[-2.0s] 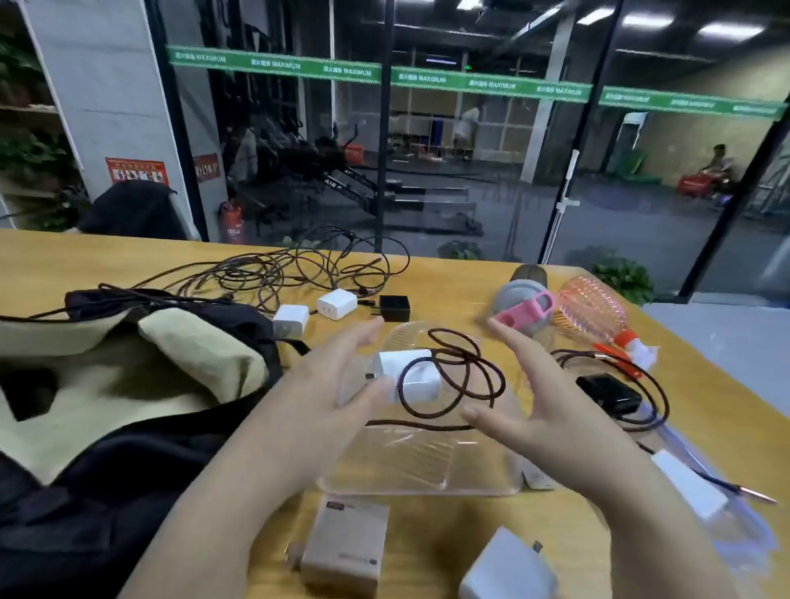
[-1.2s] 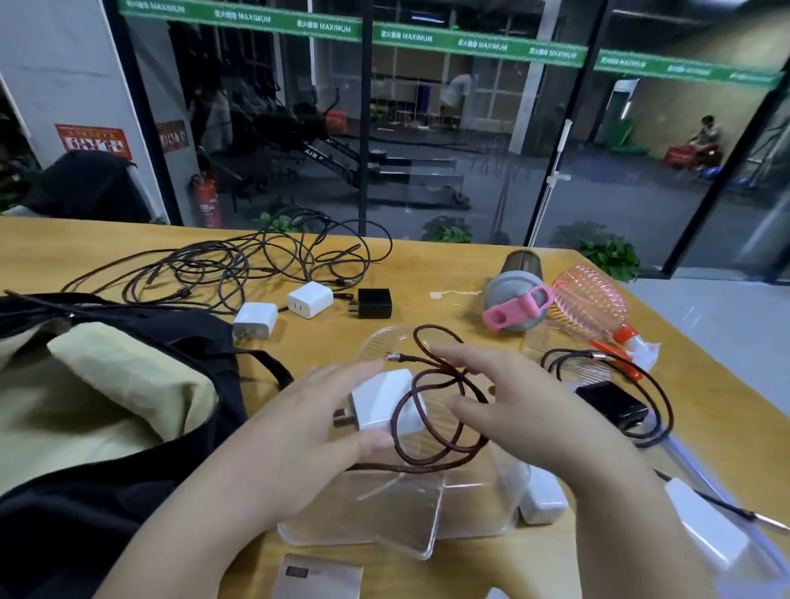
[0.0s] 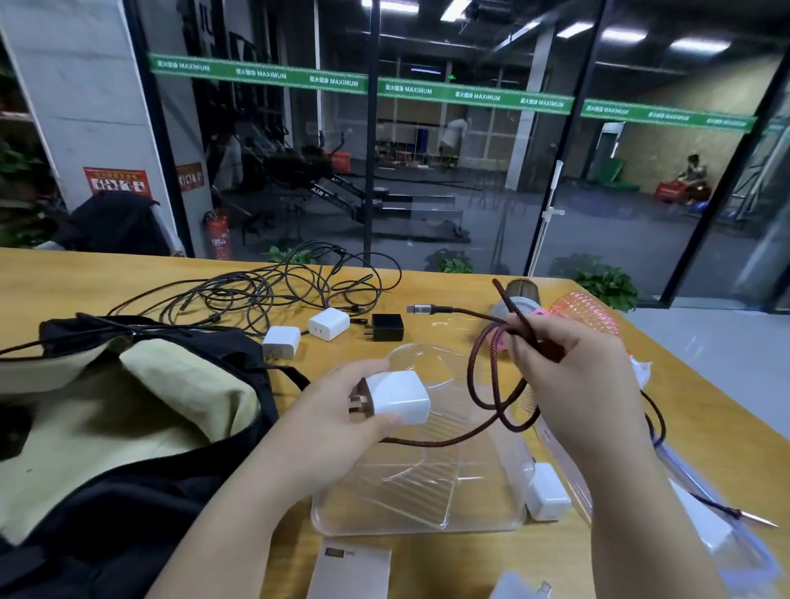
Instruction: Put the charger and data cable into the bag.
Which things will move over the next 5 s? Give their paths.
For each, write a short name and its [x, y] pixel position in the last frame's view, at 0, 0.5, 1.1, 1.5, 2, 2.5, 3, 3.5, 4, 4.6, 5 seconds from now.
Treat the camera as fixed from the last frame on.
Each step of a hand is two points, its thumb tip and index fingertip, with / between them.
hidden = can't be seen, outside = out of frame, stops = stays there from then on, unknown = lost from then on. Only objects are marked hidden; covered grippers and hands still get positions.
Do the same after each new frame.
white charger with metal prongs: [396, 398] [316, 342] [81, 360] [44, 438] [51, 462] [26, 474] stops
dark red braided cable: [500, 368] [431, 300] [175, 221] [119, 368] [85, 405] [126, 417] [142, 431] [139, 440] [134, 434] [111, 439] [92, 444]
left hand: [402, 414]/[396, 356] [321, 367]/[309, 303] [118, 395]/[87, 325] [73, 460]/[44, 406] [63, 480]/[50, 435] outside [89, 438]/[115, 388] [155, 476]/[162, 469] [139, 457]/[121, 464] [187, 430]/[188, 428] [332, 541]/[340, 533]
right hand: [509, 335]/[495, 321] [435, 260]/[427, 243] [204, 186]/[190, 170] [134, 330]/[127, 314] [94, 370]/[109, 354] [141, 375]/[144, 369] [152, 416]/[154, 375] [213, 427]/[175, 439] [214, 468]/[198, 454] [238, 443]/[210, 437] [389, 524]/[360, 517]

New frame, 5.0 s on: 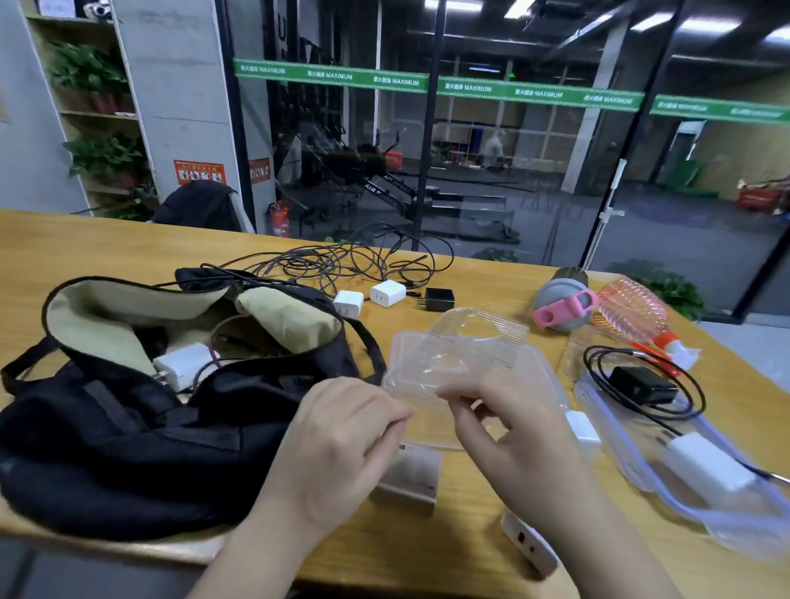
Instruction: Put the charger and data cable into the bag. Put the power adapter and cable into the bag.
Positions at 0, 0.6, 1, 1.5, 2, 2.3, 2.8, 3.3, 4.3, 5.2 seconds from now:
rose-gold power adapter: [412, 474] [411, 472] [405, 474] [401, 462] [324, 385] [228, 332] [207, 326] [230, 341] stops
white square charger: [530, 542] [545, 526] [542, 522] [537, 518] [419, 462] [309, 369] [236, 339] [239, 361] [273, 355] [273, 355]
left hand: [403, 421]/[409, 418] [447, 512]/[442, 444] [429, 512]/[441, 439] [424, 513]/[435, 439] [343, 437]/[333, 361] [232, 375]/[224, 308] [218, 346]/[211, 309] [218, 342]/[228, 324] [386, 313]/[391, 291] [614, 464]/[610, 409]
right hand: [451, 401]/[430, 394] [499, 517]/[513, 474] [502, 533]/[504, 464] [502, 529]/[501, 469] [390, 497]/[382, 418] [278, 387]/[292, 329] [210, 336]/[248, 305] [240, 359]/[251, 346] [409, 308]/[409, 275] [677, 398]/[679, 380]

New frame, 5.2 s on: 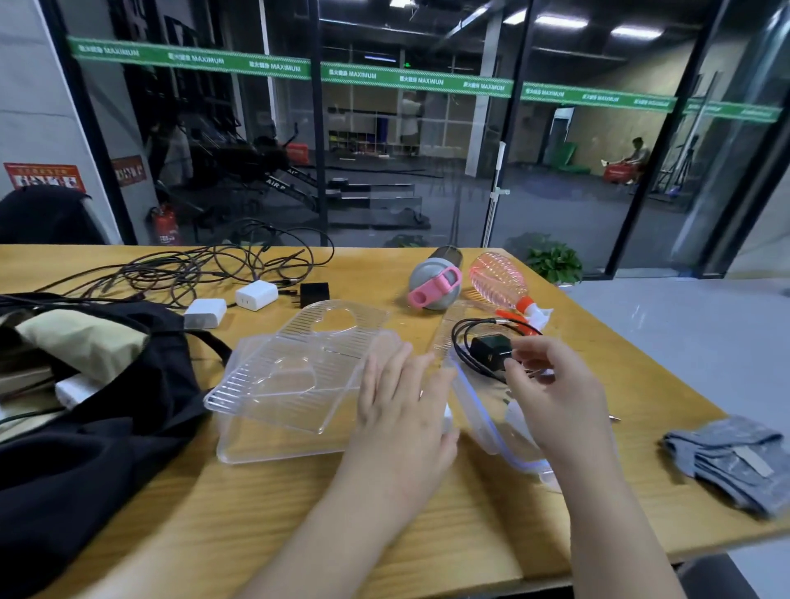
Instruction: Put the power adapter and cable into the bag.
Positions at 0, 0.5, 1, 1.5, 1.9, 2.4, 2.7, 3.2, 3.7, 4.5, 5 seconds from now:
small white charger: [447, 419] [447, 419] [452, 393] [400, 359] [228, 347] outside outside outside outside outside hidden
large white charger: [518, 420] [533, 408] [533, 400] [462, 352] [288, 331] [24, 353] outside [1, 383] [8, 391] [47, 413] [4, 407]
left hand: [454, 437]/[449, 384] [433, 423]/[450, 386] [433, 447]/[463, 405] [389, 392]/[407, 335] [228, 377]/[222, 316] [1, 393]/outside outside outside outside outside/[3, 417] [15, 427]/[17, 431]
right hand: [506, 361]/[504, 344] [503, 415]/[510, 382] [512, 410]/[510, 370] [432, 356]/[458, 305] [276, 341]/[305, 278] [25, 370]/[57, 315] outside [10, 400]/[42, 349] [16, 404]/[43, 369] [108, 431]/[120, 415] [72, 395]/[65, 387]

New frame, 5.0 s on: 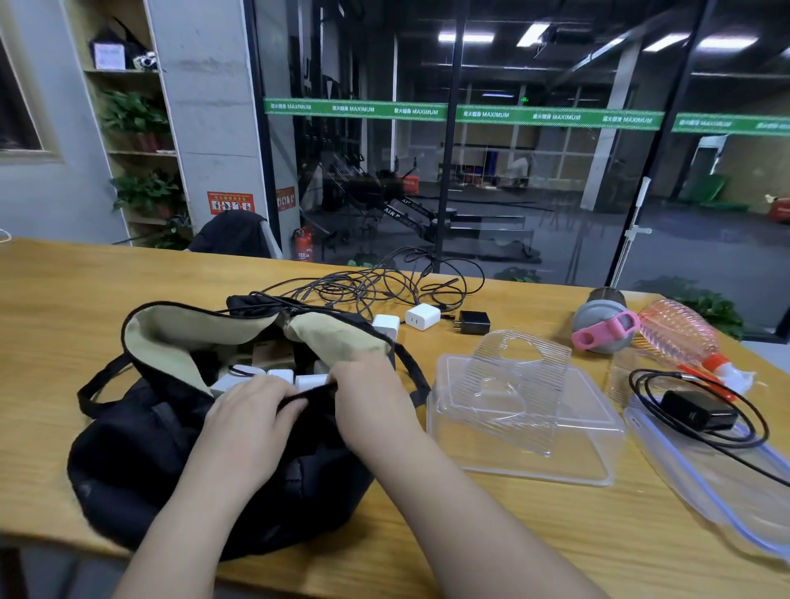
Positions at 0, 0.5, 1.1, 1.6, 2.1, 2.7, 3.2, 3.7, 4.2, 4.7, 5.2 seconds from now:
black power adapter: [699, 410] [699, 410] [699, 410] [699, 410] [713, 408] [701, 411] [710, 396] [730, 312] [686, 228] [473, 219] [285, 279]
coiled black cable: [697, 409] [697, 409] [697, 409] [697, 409] [712, 420] [696, 409] [713, 405] [727, 355] [664, 279] [478, 262] [364, 276]
left hand: [301, 398]/[299, 402] [359, 375]/[354, 358] [610, 385]/[609, 342] [741, 440]/[720, 371] [736, 416]/[689, 367] [713, 423]/[680, 385] [717, 406]/[691, 372] [735, 328]/[701, 283] [688, 245]/[650, 185] [478, 244]/[450, 183] [300, 291]/[280, 252]
right hand: [341, 382]/[330, 375] [379, 356]/[369, 334] [614, 341]/[614, 321] [717, 444]/[729, 405] [745, 462]/[725, 425] [754, 446]/[736, 441] [770, 427]/[748, 422] [788, 327]/[756, 327] [746, 238]/[712, 230] [525, 220]/[507, 214] [411, 238]/[396, 235]

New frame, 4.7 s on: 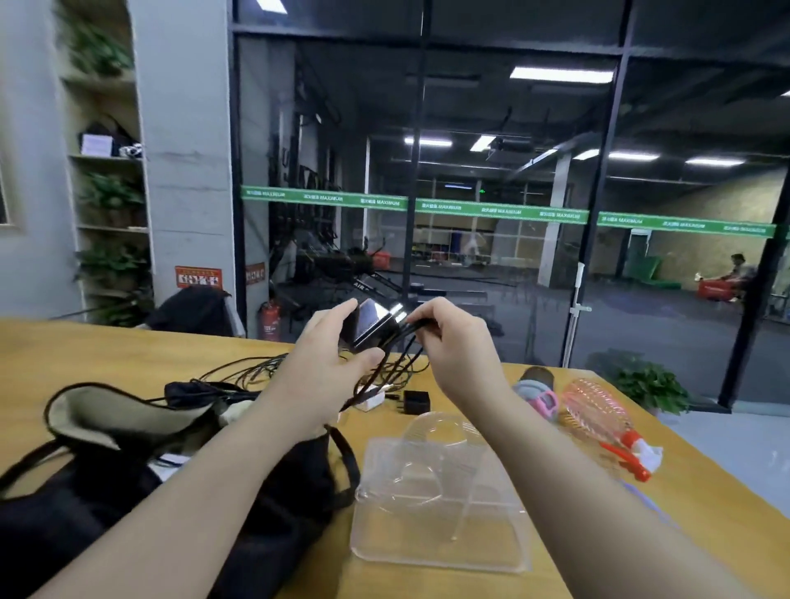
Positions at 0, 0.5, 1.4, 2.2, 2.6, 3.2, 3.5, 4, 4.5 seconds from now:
black power adapter: [372, 325] [212, 373] [157, 454] hidden hidden hidden hidden hidden hidden
coiled black cable: [397, 352] [286, 363] [200, 398] [219, 384] [228, 405] [249, 410] [253, 412] [257, 412] [270, 438]
black bag with beige lining: [160, 494] [160, 494] [160, 494] [160, 494] [165, 505] [166, 488] [167, 482] [168, 487] [178, 491]
left hand: [381, 344]/[361, 292] [227, 382]/[215, 345] [147, 386]/[175, 385] [199, 382]/[168, 400] [212, 386]/[180, 413] [253, 442]/[231, 450] [264, 454]/[270, 446] [263, 459]/[243, 383] [273, 443]/[267, 435]
right hand: [423, 322]/[409, 316] [330, 335]/[317, 332] [246, 369]/[235, 366] [280, 390]/[283, 398] [288, 430]/[280, 411] [308, 375]/[307, 387] [310, 369]/[310, 379] [316, 372]/[318, 381] [325, 381]/[327, 387]

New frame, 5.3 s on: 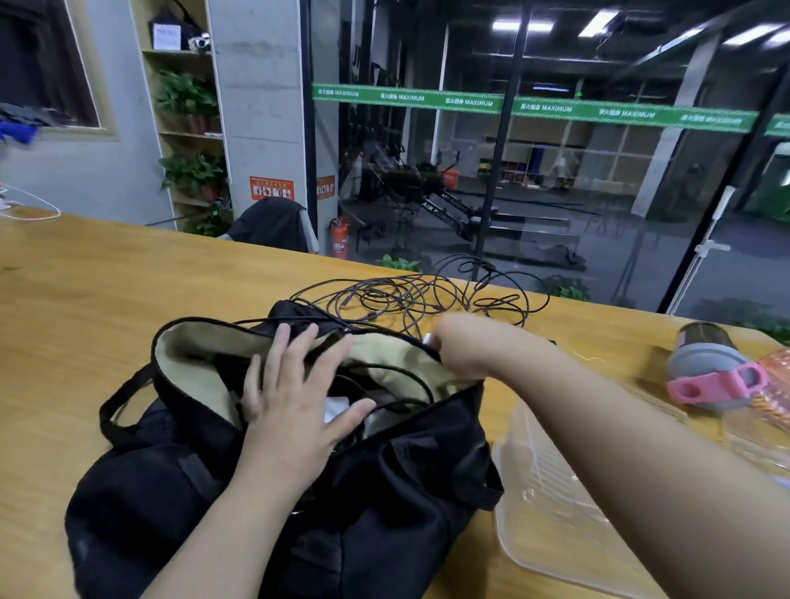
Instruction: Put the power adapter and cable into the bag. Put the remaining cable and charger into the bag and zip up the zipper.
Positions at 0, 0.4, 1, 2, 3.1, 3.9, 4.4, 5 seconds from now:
black bag with beige lining: [284, 463] [296, 450] stops
tangled long black cable: [420, 296] [420, 296] [388, 286] [398, 257] [403, 306] [390, 310] [387, 315] [367, 294]
left hand: [364, 394]/[346, 339] [344, 380]/[357, 387] [319, 365]/[284, 310] [434, 307]/[293, 129] [329, 323]/[327, 314] [326, 352]/[327, 339] [326, 350]/[326, 342] [341, 338]/[329, 321]
right hand: [450, 347]/[436, 354] [343, 345]/[358, 314] [361, 255]/[347, 267] [404, 217]/[384, 224] [411, 351]/[410, 304] [410, 343]/[383, 309] [403, 343]/[392, 332] [392, 276]/[374, 271]

